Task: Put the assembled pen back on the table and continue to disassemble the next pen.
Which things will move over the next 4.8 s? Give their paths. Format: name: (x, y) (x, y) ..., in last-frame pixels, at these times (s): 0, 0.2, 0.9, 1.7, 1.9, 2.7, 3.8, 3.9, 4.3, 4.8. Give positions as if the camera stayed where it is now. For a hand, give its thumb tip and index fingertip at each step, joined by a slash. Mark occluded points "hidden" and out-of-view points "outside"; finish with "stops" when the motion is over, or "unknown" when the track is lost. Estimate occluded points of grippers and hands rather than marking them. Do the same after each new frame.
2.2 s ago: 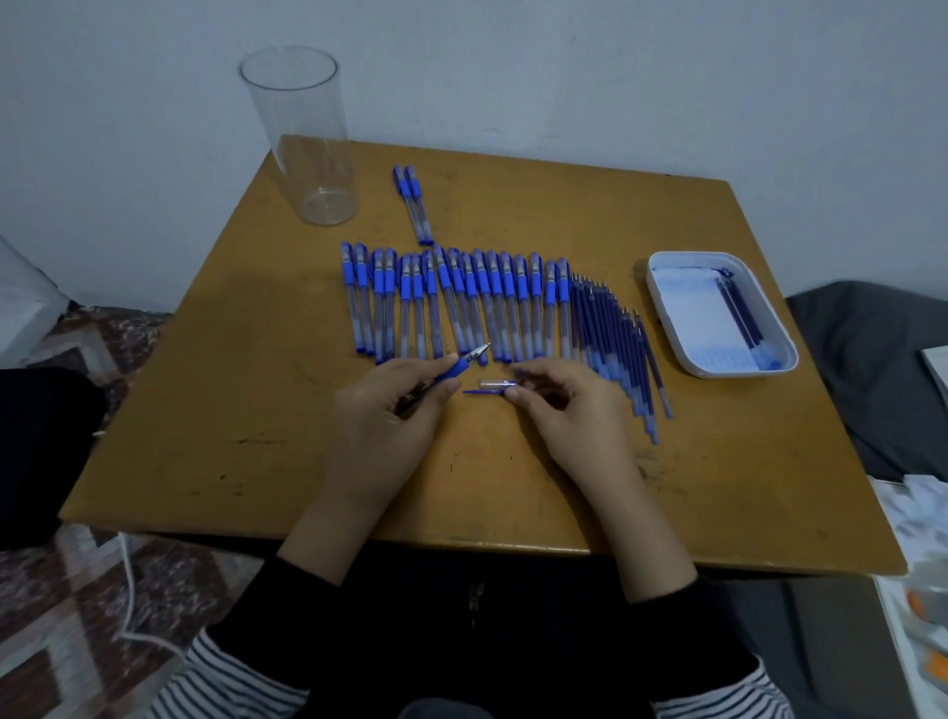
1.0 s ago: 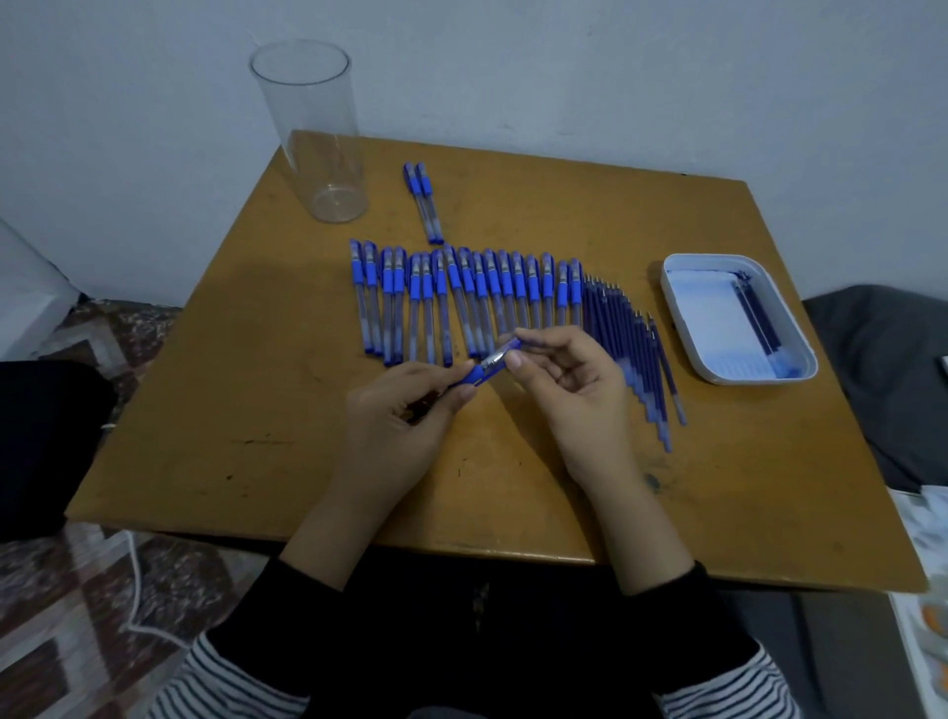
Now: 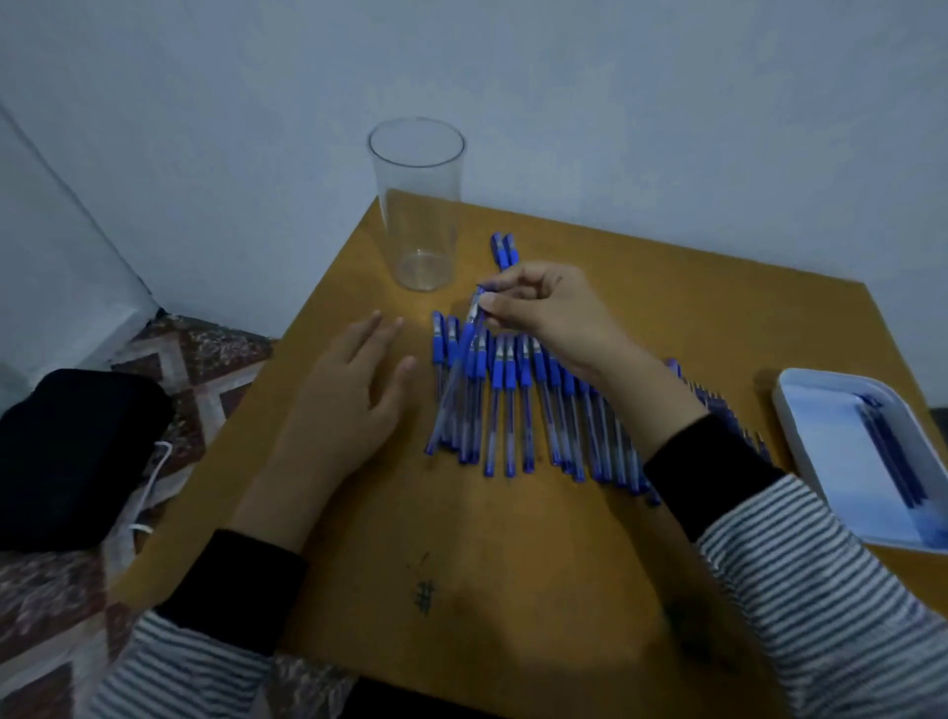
blue gel pen: (455, 371) (436, 363) (426, 375) hidden hidden hidden (432, 382) stops
clear pen cap with blue clip: (476, 308) (441, 301) (420, 319) stops
blue gel pen: (512, 251) (512, 251) (512, 251) (512, 251) (522, 280) (552, 286) (581, 473) (581, 481) (579, 486) (549, 486)
clear pen cap with blue clip: (510, 243) (510, 243) (510, 243) (510, 243) (510, 243) (536, 254) (616, 448) (615, 457) (610, 469) (629, 447)
left hand: (410, 361)/(397, 316) (391, 343)/(377, 301) (392, 342)/(377, 304) (458, 358)/(445, 312) (463, 365)/(450, 317) (465, 343)/(464, 300) (592, 488)/(614, 445) (594, 499)/(614, 457) (590, 503)/(614, 469) (573, 497)/(593, 441)
right hand: (484, 305)/(485, 296) (446, 295)/(443, 289) (422, 306)/(414, 301) (521, 287)/(520, 271) (523, 291)/(517, 277) (562, 305)/(562, 291) (640, 467)/(645, 424) (631, 470)/(637, 437) (623, 479)/(630, 473) (662, 462)/(668, 444)

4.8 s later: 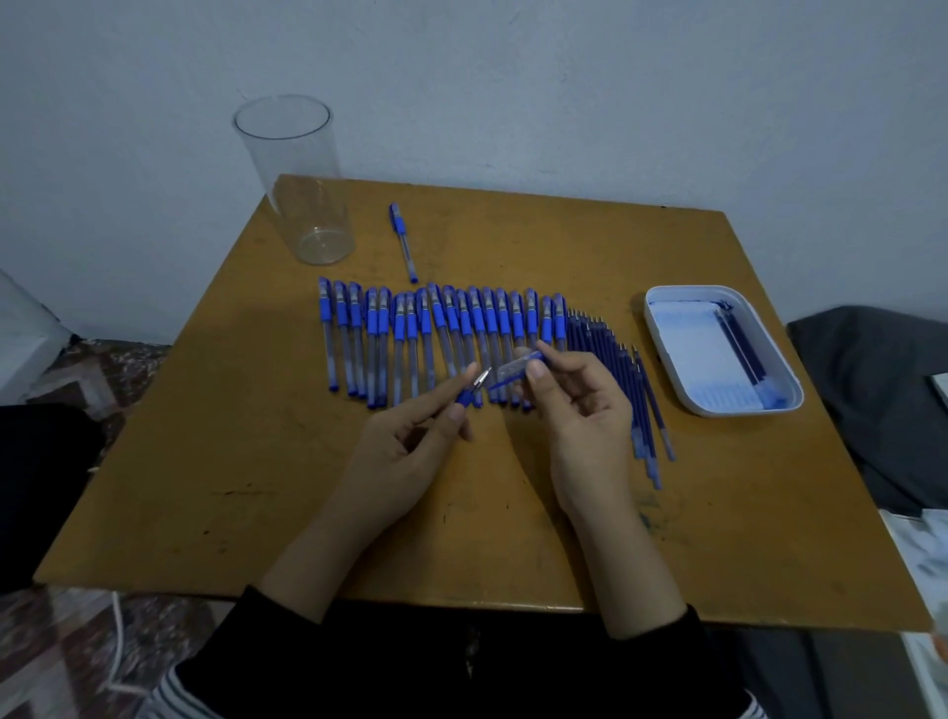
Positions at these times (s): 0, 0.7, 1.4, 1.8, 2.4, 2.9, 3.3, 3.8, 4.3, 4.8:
blue gel pen: (447, 412) (434, 411) (456, 432) (455, 436) (453, 435) (452, 436) (452, 436) (454, 437) (451, 435) (440, 425)
clear pen cap with blue clip: (514, 368) (486, 423) hidden hidden hidden hidden hidden hidden (492, 426) (492, 426)
small metal pen tip: (483, 378) (485, 398) (495, 427) (494, 429) (493, 427) (497, 428) (500, 425) (501, 428) (514, 423) (515, 435)
left hand: (456, 409)/(472, 361) (445, 415)/(452, 388) (452, 437)/(467, 413) (451, 439)/(468, 412) (456, 438)/(469, 410) (455, 439)/(468, 413) (456, 439)/(468, 413) (453, 440)/(467, 414) (453, 437)/(465, 410) (444, 426)/(454, 398)
right hand: (532, 370)/(534, 353) (501, 425)/(505, 412) (500, 426)/(493, 418) (500, 433)/(494, 418) (498, 429)/(491, 415) (495, 438)/(491, 421) (491, 439)/(493, 410) (496, 435)/(491, 421) (510, 432)/(505, 414) (506, 443)/(499, 434)

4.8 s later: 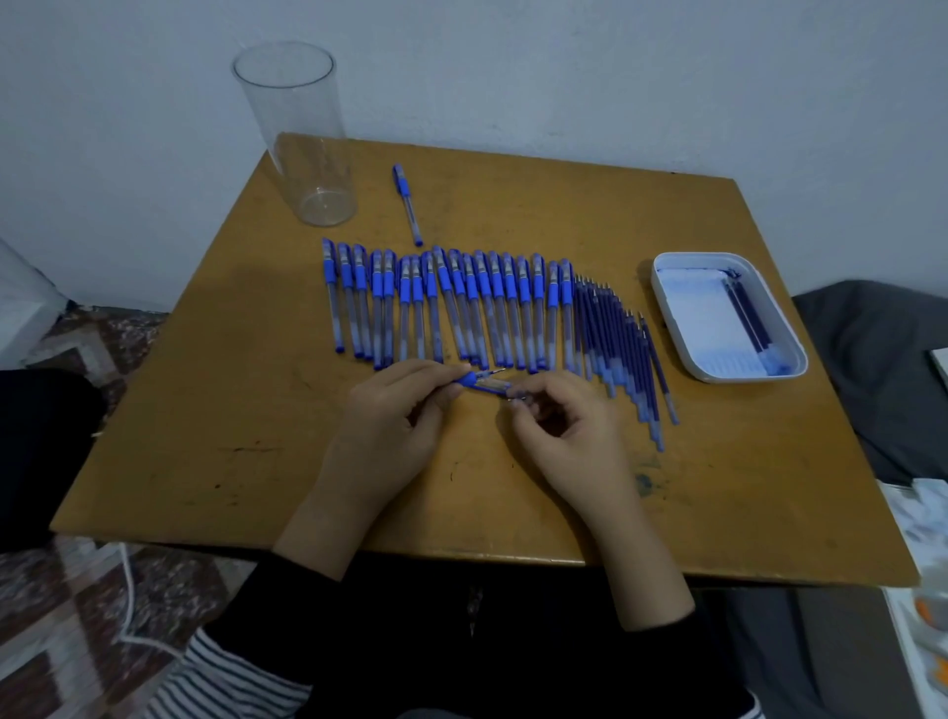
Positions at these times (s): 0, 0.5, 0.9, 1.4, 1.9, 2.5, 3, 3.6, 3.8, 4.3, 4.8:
blue gel pen: (449, 384) (453, 385) (455, 387) (457, 392) (454, 384) (475, 355) (494, 323) (492, 318) (506, 311) (601, 372) (643, 360)
small metal pen tip: (521, 397) (505, 404) stops
blue ink refill: (493, 372) (493, 377) (498, 378) (518, 376) (530, 357) (617, 340) (613, 329) hidden hidden hidden hidden
left hand: (451, 387)/(462, 360) (450, 391)/(461, 362) (453, 393)/(466, 365) (468, 396)/(473, 368) (462, 390)/(467, 360) (490, 359)/(496, 331) (513, 318)/(517, 293) (507, 314)/(510, 287) (525, 305)/(526, 277) (624, 375)/(622, 341) (669, 363)/(671, 330)
right hand: (512, 405)/(506, 396) (503, 413)/(494, 398) (513, 403)/(507, 383) (539, 380)/(535, 364) (559, 354)/(563, 328) (648, 309)/(655, 275) (619, 300)/(605, 283) (612, 300)/(602, 285) (634, 300)/(621, 291) (776, 334)/(760, 314) (774, 347)/(753, 325)

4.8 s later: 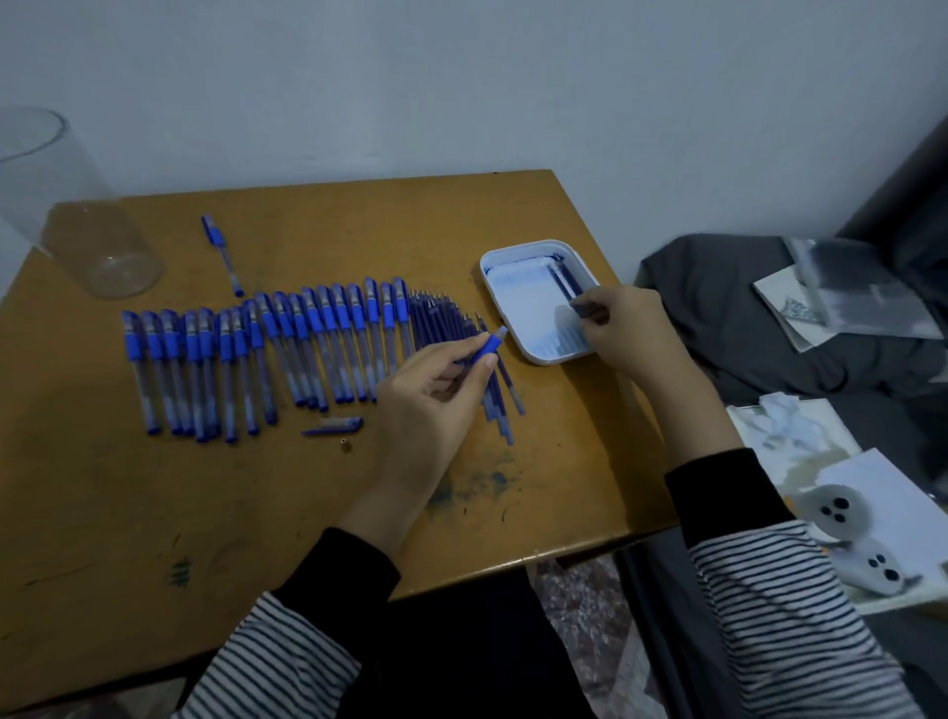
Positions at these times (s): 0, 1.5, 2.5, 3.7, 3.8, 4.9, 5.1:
blue gel pen: (464, 363) (463, 366) (458, 366) (245, 448) (244, 452) (247, 467) (252, 466)
small metal pen tip: (345, 446) (345, 446) (345, 446) (351, 441) (350, 439) (315, 422) (320, 420)
blue ink refill: (569, 295) (527, 294) (511, 303) (297, 400) (296, 404) hidden hidden
left hand: (487, 360)/(481, 329) (478, 363)/(472, 332) (476, 361)/(468, 330) (266, 437)/(259, 407) (263, 445)/(257, 412) (272, 460)/(267, 427) (277, 459)/(272, 428)
right hand: (596, 318)/(578, 301) (517, 306)/(519, 292) (517, 309)/(513, 289) (350, 445)/(337, 432) (346, 452)/(337, 434) (311, 425)/(295, 422) (300, 432)/(296, 418)

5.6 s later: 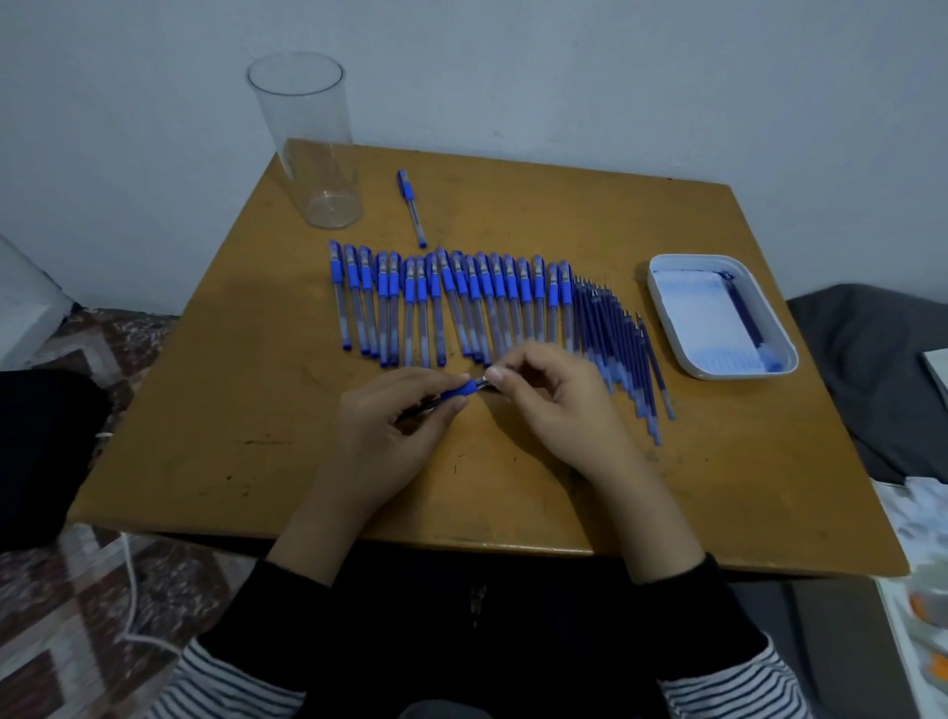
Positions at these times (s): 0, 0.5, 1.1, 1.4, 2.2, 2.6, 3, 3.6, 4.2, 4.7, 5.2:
blue gel pen: (437, 400) (438, 400) (429, 388) (430, 392) (431, 391) (431, 385) (430, 389) (426, 380) (340, 298) stops
clear pen cap with blue clip: hidden hidden (496, 385) (492, 384) (513, 358) (481, 359) (474, 357) (468, 348) (339, 232) (315, 239) (317, 246)
small metal pen tip: (487, 381) (492, 381) (479, 364) (480, 366) (481, 365) hidden hidden hidden hidden hidden hidden
left hand: (460, 400)/(461, 370) (460, 403)/(462, 373) (445, 391)/(448, 362) (447, 393)/(449, 365) (447, 393)/(451, 363) (443, 386)/(444, 361) (441, 381)/(442, 358) (436, 372)/(435, 350) (286, 287)/(273, 255) (280, 275)/(265, 243) (279, 276)/(265, 242)
right hand: (492, 373)/(489, 376) (496, 386)/(487, 372) (519, 385)/(522, 361) (510, 383)/(507, 366) (538, 349)/(522, 333) (494, 363)/(495, 339) (489, 367)/(491, 352) (481, 355)/(482, 341) (349, 228)/(346, 223) (315, 227)/(311, 225) (318, 235)/(309, 231)

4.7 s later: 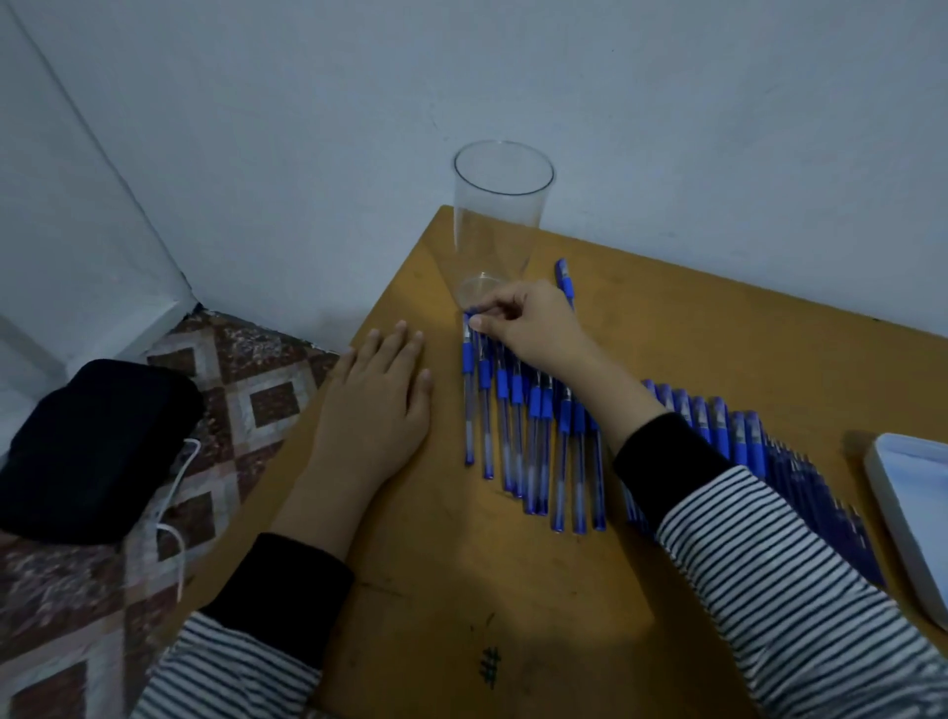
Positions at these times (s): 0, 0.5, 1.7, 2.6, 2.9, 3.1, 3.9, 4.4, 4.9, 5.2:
blue gel pen: (567, 291) (567, 291) (567, 306) (630, 493) (649, 544) (618, 545) (663, 592) (654, 591) (653, 596) (647, 613)
left hand: (425, 365)/(413, 323) (423, 367)/(414, 323) (524, 402)/(502, 340) (619, 466)/(622, 405) (673, 513)/(679, 447) (656, 527)/(659, 457) (698, 619)/(724, 586) (664, 594)/(721, 572) (660, 590)/(727, 585) (672, 602)/(735, 585)
right hand: (471, 318)/(466, 313) (471, 326)/(461, 318) (568, 311)/(576, 303) (652, 545)/(655, 510) (672, 597)/(673, 557) (720, 593)/(720, 558) (743, 593)/(752, 592) (733, 588)/(749, 581) (736, 591)/(755, 588) (754, 587)/(776, 595)

